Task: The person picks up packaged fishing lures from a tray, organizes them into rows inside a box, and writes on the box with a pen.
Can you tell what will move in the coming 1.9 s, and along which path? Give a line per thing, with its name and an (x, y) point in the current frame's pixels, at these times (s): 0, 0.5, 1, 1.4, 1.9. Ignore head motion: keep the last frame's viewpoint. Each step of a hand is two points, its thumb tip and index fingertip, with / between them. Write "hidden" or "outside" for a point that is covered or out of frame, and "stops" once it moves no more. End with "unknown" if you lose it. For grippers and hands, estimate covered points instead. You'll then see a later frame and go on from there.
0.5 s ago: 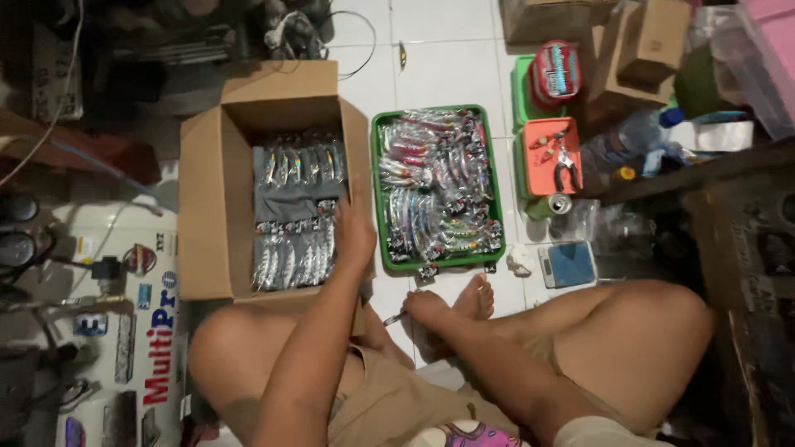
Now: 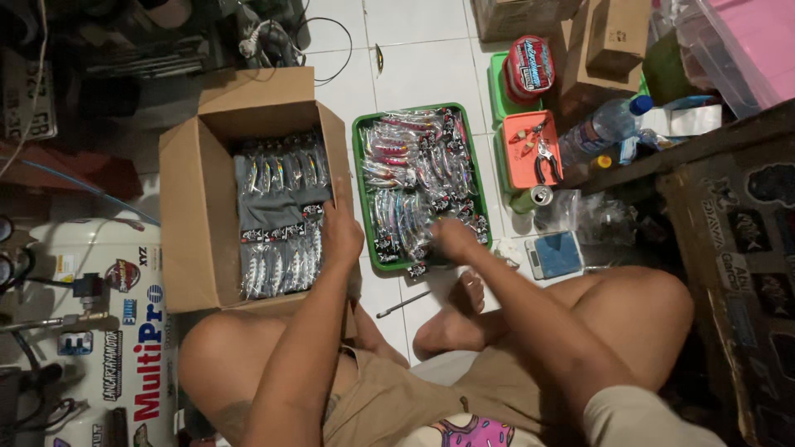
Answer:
fishing lure in clear packet with black label: hidden (430, 188) (434, 186) (422, 225) (389, 220)
left hand: (355, 231)/(344, 202) (352, 230)/(340, 189) (421, 195)/(407, 190) (401, 198)/(454, 201) (355, 205)/(402, 182)
right hand: (430, 257)/(433, 248) (433, 210)/(445, 201) (452, 186)/(453, 180) (504, 202)/(495, 200) (496, 244)/(503, 239)

